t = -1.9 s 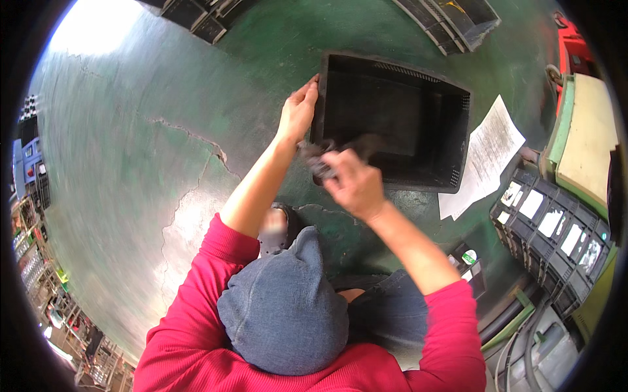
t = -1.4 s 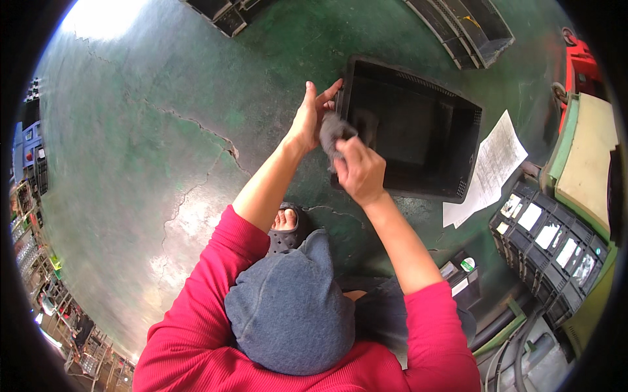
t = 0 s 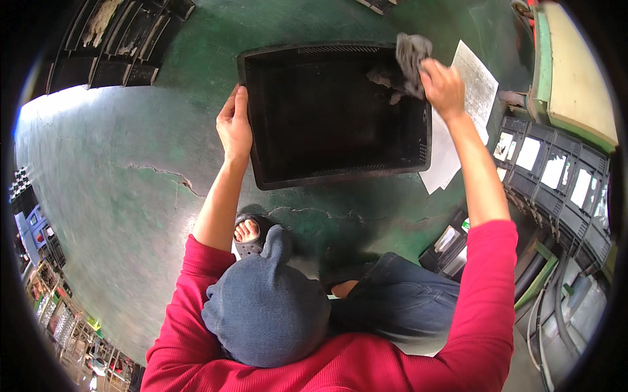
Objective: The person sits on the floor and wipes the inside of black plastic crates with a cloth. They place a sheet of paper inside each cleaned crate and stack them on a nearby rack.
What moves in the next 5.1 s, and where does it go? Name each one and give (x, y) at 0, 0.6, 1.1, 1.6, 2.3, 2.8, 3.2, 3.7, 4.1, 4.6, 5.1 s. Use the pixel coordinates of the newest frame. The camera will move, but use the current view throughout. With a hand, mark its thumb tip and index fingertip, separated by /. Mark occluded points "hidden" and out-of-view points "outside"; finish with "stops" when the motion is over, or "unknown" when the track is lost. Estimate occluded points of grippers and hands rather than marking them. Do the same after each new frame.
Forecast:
gray cleaning cloth: (410, 61) (296, 160) (404, 149) (309, 168) (268, 214) (244, 218) (205, 230) (180, 246) (161, 251) (164, 265) (148, 263)
black plastic crate: (336, 113) (338, 104) (327, 103) (334, 105) (334, 105) (334, 105) (334, 105) (334, 105) (330, 107) (208, 141) (105, 130)
white paper sheet: (456, 132) (456, 132) (456, 132) (456, 132) (472, 165) (470, 116) (338, 105) (317, 117) (316, 113) (178, 161) (89, 146)
left hand: (239, 89)/(238, 86) (243, 84)/(242, 84) (240, 84)/(238, 83) (281, 136)/(309, 125) (242, 178)/(265, 173) (209, 192)/(234, 180) (176, 209)/(196, 196) (143, 231)/(163, 217) (134, 245)/(150, 224) (140, 252)/(160, 234) (125, 256)/(140, 242)
right hand: (424, 74)/(425, 68) (279, 183)/(279, 181) (398, 160)/(401, 163) (417, 148)/(423, 136) (487, 182)/(486, 182) (411, 146)/(409, 135) (344, 144)/(347, 133) (336, 141)/(315, 104) (394, 88)/(413, 61) (288, 131)/(296, 109) (141, 129)/(149, 127)

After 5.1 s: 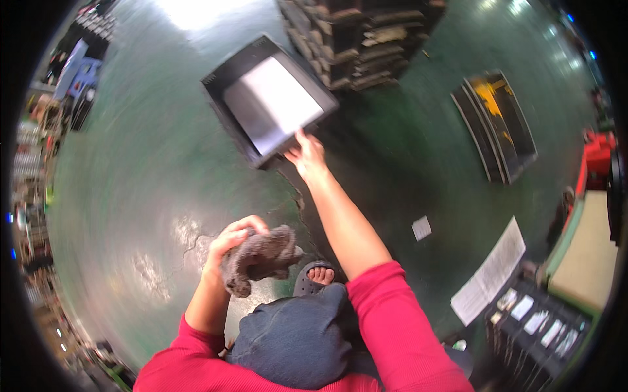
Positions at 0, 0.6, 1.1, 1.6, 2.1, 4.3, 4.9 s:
gray cleaning cloth: (260, 257) (314, 268) (431, 291) (458, 348) (387, 365) (401, 335) (368, 211)
black plastic crate with white tag: (448, 368) (448, 368) (448, 368) (448, 368) (448, 368) (466, 270) (499, 235)
printed white paper sheet: (455, 369) (455, 369) (429, 360) (437, 372) (496, 294) hidden (477, 307)
left hand: (239, 233)/(261, 232) (320, 236)/(326, 234) (461, 279)/(478, 239) (491, 328)/(497, 322) (422, 348)/(447, 332) (425, 331)/(439, 319) (379, 198)/(384, 191)
right hand: (294, 131)/(293, 134) (495, 355)/(496, 349) (434, 354)/(451, 346) (452, 378)/(459, 377) (504, 297)/(512, 294) (468, 339)/(462, 325) (528, 270)/(537, 253)

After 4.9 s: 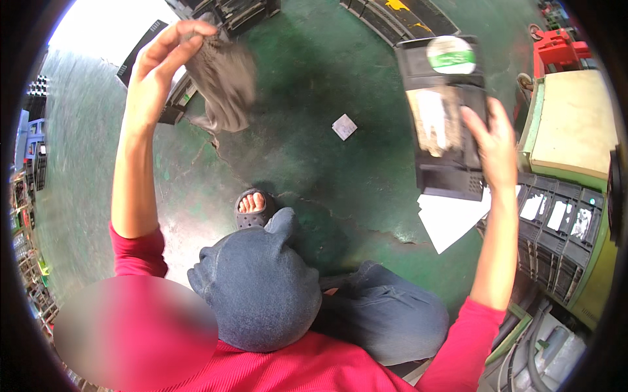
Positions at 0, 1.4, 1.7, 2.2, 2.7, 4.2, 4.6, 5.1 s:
gray cleaning cloth: (224, 80) (331, 98) (370, 115) (334, 97) (380, 157) (350, 94) (377, 154) (310, 121)
black plastic crate with white tag: (444, 118) (366, 115) (352, 118) (352, 117) (357, 120) stops
left hand: (225, 64)/(234, 60) (314, 73)/(320, 46) (307, 69)/(308, 45) (308, 69)/(310, 46) (316, 72)/(316, 47) (322, 66)/(318, 47) (327, 68)/(321, 50) (303, 85)/(307, 81)
right hand: (470, 112)/(478, 99) (321, 113)/(323, 95) (378, 131)/(378, 111) (339, 109)/(339, 95) (381, 177)/(377, 172) (362, 106)/(359, 97) (365, 164)/(363, 160) (284, 136)/(289, 128)

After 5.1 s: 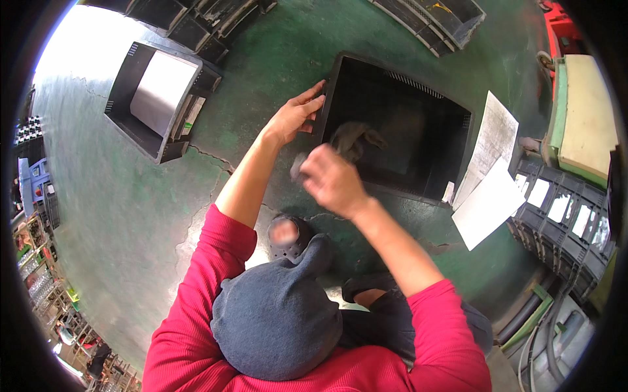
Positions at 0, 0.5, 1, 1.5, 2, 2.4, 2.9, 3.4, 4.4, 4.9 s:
gray cleaning cloth: (339, 145) (320, 80) (364, 89) (368, 39) (460, 84) (453, 172) (331, 145) (439, 192) (394, 245) (387, 257)
black plastic crate with white tag: (392, 129) (395, 116) (390, 117) (391, 119) (391, 124) (391, 126) (393, 121) (403, 123) stops
printed white paper sheet: (488, 204) (488, 204) (488, 204) (488, 204) (488, 204) (488, 204) (488, 204) (488, 204) (527, 142) (390, 114)
left hand: (323, 95)/(325, 86) (305, 78)/(326, 82) (320, 85)/(322, 85) (338, 90)/(319, 68) (335, 88)/(324, 61) (337, 84)/(327, 58) (337, 82)/(328, 56) (424, 162)/(424, 152) (413, 234)/(405, 239) (408, 249)/(403, 253)
right hand: (310, 166)/(316, 156) (322, 90)/(325, 86) (365, 87)/(375, 78) (372, 52)/(377, 42) (459, 90)/(463, 89) (457, 184)/(460, 176) (336, 166)/(333, 161) (464, 207)/(468, 185) (520, 173)/(531, 158) (379, 158)/(374, 139)

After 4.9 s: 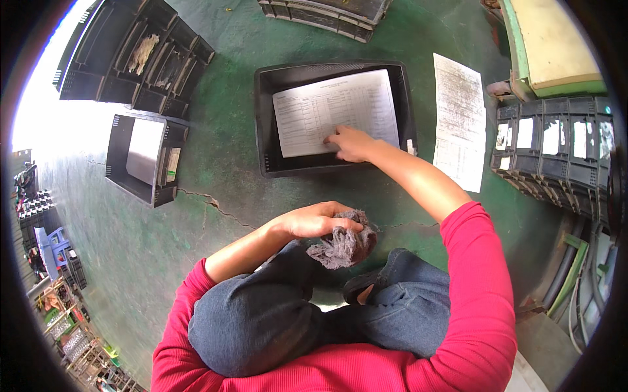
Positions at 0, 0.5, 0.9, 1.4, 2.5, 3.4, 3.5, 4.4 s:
gray cleaning cloth: (343, 241) (281, 240) (209, 245) (208, 233) (193, 254) (255, 196) (267, 205) (264, 216)
black plastic crate with white tag: (334, 118) (333, 116) (214, 153) (113, 189) (116, 152) stops
printed white paper sheet: (334, 113) (333, 125) (227, 153) (122, 191) (112, 140) stops
left hand: (360, 227)/(364, 235) (281, 217)/(303, 225) (196, 231)/(197, 225) (191, 212)/(183, 208) (195, 235)/(199, 239) (261, 150)/(269, 174) (284, 163)/(289, 185) (256, 182)/(259, 178)
right hand: (336, 157)/(328, 141) (402, 105)/(409, 94) (312, 129)/(314, 120) (146, 165)/(161, 169) (403, 71)/(405, 47) unknown

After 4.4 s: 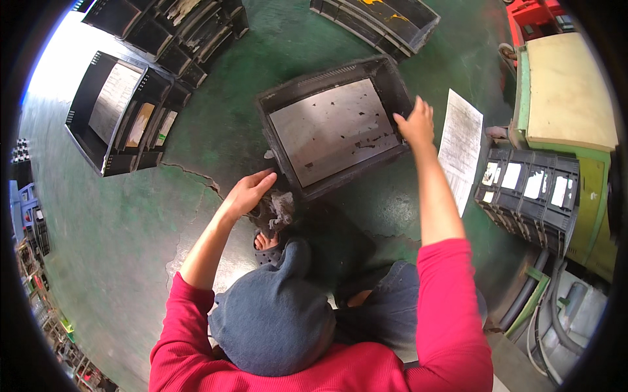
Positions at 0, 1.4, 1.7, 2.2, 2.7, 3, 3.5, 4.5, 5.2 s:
gray cleaning cloth: (273, 211) (236, 237) (246, 229) (248, 228) (286, 218) (454, 211) (501, 209) (267, 224) (249, 206)
black crate with dirty paper liner: (336, 125) (397, 2) (400, 7) outside outside outside outside outside hidden
black crate with paper liner: (561, 201) (561, 201) (561, 201) (561, 201) (565, 203) (566, 208) (560, 220) (395, 120) (339, 140)
left hand: (275, 175)/(272, 170) (223, 210)/(228, 205) (235, 201)/(239, 194) (242, 199)/(245, 193) (291, 179)/(296, 175) (479, 212)/(485, 185) (518, 215)/(521, 184) (279, 203)/(280, 206) (251, 185)/(259, 190)
right hand: (397, 116)/(412, 107) (433, 15)/(434, 23) (418, 17)/(437, 32) (567, 180)/(587, 190) (558, 203)/(565, 202) (557, 202)/(565, 202) (554, 203)/(560, 201) (384, 181)/(389, 164) (370, 136)/(391, 127)

